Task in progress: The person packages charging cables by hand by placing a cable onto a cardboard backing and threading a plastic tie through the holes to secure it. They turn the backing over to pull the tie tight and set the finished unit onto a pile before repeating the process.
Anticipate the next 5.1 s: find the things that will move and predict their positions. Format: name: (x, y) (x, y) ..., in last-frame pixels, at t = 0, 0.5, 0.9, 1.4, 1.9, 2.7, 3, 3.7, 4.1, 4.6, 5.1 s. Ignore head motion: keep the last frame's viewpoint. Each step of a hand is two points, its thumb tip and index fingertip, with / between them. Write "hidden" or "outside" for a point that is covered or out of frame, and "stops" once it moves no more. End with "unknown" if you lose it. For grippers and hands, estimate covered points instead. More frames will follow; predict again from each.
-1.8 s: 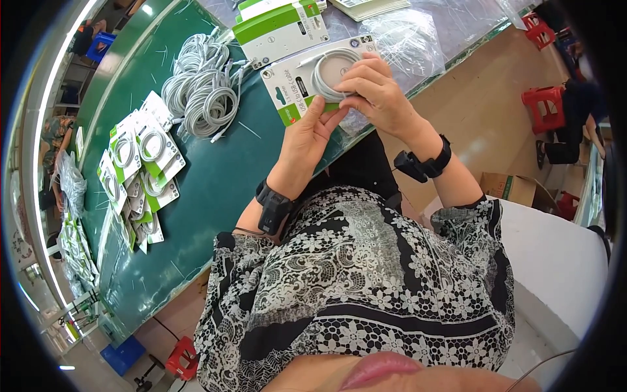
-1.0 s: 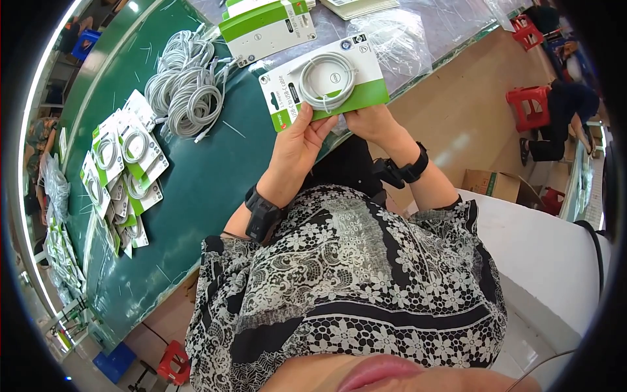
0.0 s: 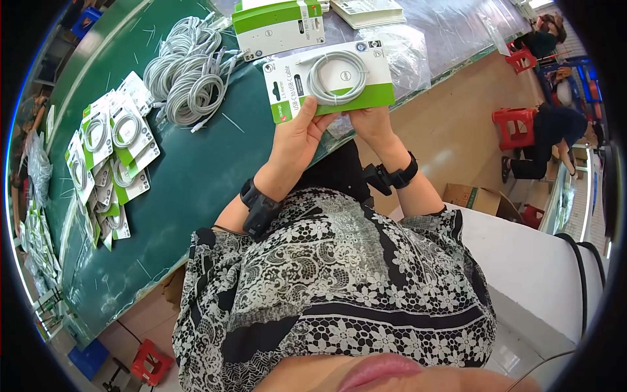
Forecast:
green and white backing card with coiled cable: (329, 81) (311, 80) (317, 103) (338, 107) (364, 100) (369, 72) (340, 99) (321, 124) (315, 110) (309, 99) (305, 102)
left hand: (310, 96)/(314, 81) (296, 89)/(298, 72) (298, 99)/(297, 76) (323, 119)/(321, 100) (341, 107)/(335, 94) (354, 77)/(346, 59) (340, 123)/(335, 103) (318, 131)/(319, 122) (310, 121)/(309, 107) (322, 132)/(312, 112) (322, 134)/(317, 112)
right hand: (343, 95)/(340, 77) (357, 86)/(358, 61) (334, 103)/(312, 96) (341, 112)/(341, 105) (374, 99)/(377, 96) (389, 91)/(383, 78) (359, 117)/(363, 97) (330, 163)/(329, 158) (361, 131)/(364, 114) (330, 122)/(333, 108) (332, 121)/(333, 106)

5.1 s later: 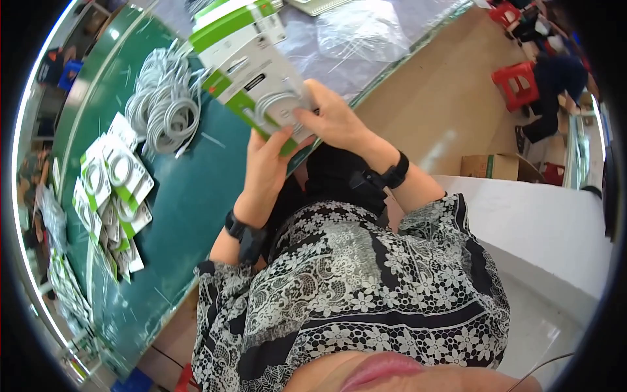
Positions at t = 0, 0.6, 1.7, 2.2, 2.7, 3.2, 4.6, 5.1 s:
green and white backing card with coiled cable: (265, 98) (259, 108) (268, 89) (256, 89) (261, 88) (280, 78) (354, 149) (366, 166)
white plastic tie: hidden (342, 61) (312, 101) (278, 118) (280, 122) hidden hidden hidden
left hand: (290, 126)/(283, 106) (273, 134)/(268, 119) (265, 106)/(279, 94) (268, 110)/(273, 113) (271, 109)/(275, 114) (270, 101)/(291, 84) (312, 138)/(294, 120) (325, 144)/(307, 125)
right hand: (297, 111)/(296, 95) (353, 60)/(353, 53) (325, 111)/(323, 105) (305, 112)/(301, 108) (305, 115)/(301, 111) (320, 106)/(314, 94) (362, 138)/(323, 105) (350, 137)/(321, 118)

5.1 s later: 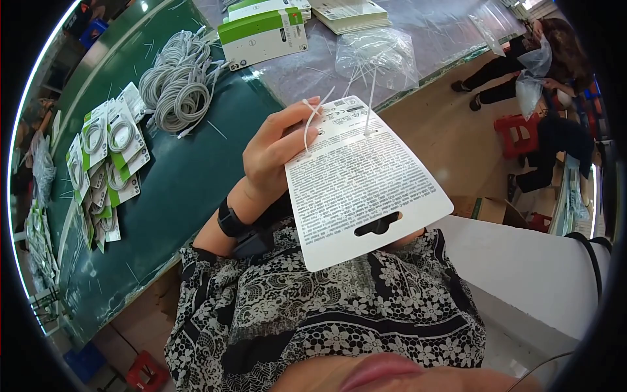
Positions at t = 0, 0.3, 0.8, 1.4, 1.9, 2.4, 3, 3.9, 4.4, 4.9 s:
green and white backing card with coiled cable: (361, 178) (356, 178) (354, 180) (359, 157) (319, 64) (390, 183) (388, 184) (316, 59) (310, 57) (303, 61)
white plastic tie: hidden hidden hidden hidden (374, 136) hidden hidden (340, 122) (331, 108) (333, 109)
left hand: (327, 149)/(316, 127) (322, 152)/(311, 131) (319, 151)/(310, 131) (308, 137)/(315, 125) (319, 103)/(314, 83) (331, 143)/(336, 131) (332, 150)/(340, 148) (314, 114)/(303, 83) (309, 105)/(301, 78) (307, 101)/(300, 79)
right hand: (349, 150)/(326, 128) (337, 148)/(315, 138) unknown

